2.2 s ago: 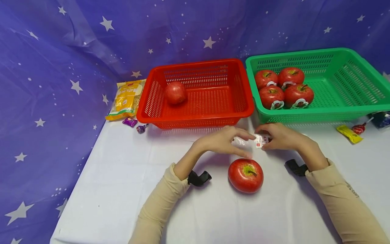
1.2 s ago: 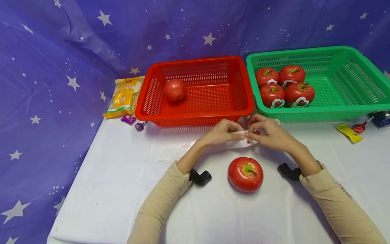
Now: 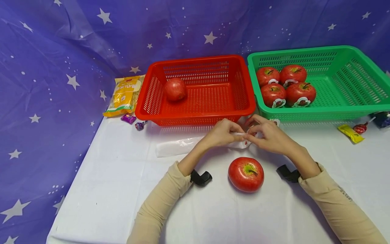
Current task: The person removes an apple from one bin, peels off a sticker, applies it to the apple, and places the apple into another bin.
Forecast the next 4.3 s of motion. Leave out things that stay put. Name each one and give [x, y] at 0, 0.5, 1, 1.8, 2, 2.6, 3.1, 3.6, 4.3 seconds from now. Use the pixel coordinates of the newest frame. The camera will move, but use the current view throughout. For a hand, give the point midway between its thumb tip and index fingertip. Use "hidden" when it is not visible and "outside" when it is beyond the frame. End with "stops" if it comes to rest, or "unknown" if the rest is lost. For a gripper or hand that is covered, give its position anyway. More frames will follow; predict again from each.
red apple: [246, 174] [246, 174] [246, 174] [246, 174] [246, 174] [246, 174] [246, 174] [248, 172] [244, 162]
white fruit sticker: [250, 138] [250, 138] [249, 139] [252, 134] [256, 133] [267, 129] [263, 132] [275, 151] [258, 167]
white fruit sticker: [275, 123] [276, 124] [275, 124] hidden hidden hidden hidden [275, 135] [275, 135]
left hand: [245, 139] [245, 138] [246, 140] [239, 135] [233, 134] [253, 131] [252, 136] [255, 172] [254, 154]
right hand: [246, 140] [248, 137] [246, 141] [255, 138] [265, 133] [259, 134] [264, 126] [272, 152] [252, 172]

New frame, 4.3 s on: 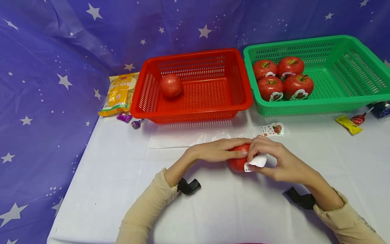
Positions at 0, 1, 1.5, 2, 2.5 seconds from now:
white fruit sticker: [256, 163] [251, 163] [251, 162] [250, 167] [248, 165]
left hand: [251, 150] [251, 163] stops
right hand: [250, 168] [250, 155] [246, 155] [247, 148] [242, 150]

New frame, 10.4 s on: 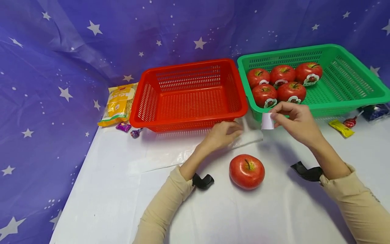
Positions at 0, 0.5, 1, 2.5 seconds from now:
red apple: [247, 171] [247, 171] [252, 173] [248, 155]
white fruit sticker: [268, 121] [256, 135] [270, 143] [254, 162]
left hand: [242, 132] [253, 136] [254, 169] [256, 159]
right hand: [269, 118] [254, 127] [272, 140] [244, 147]

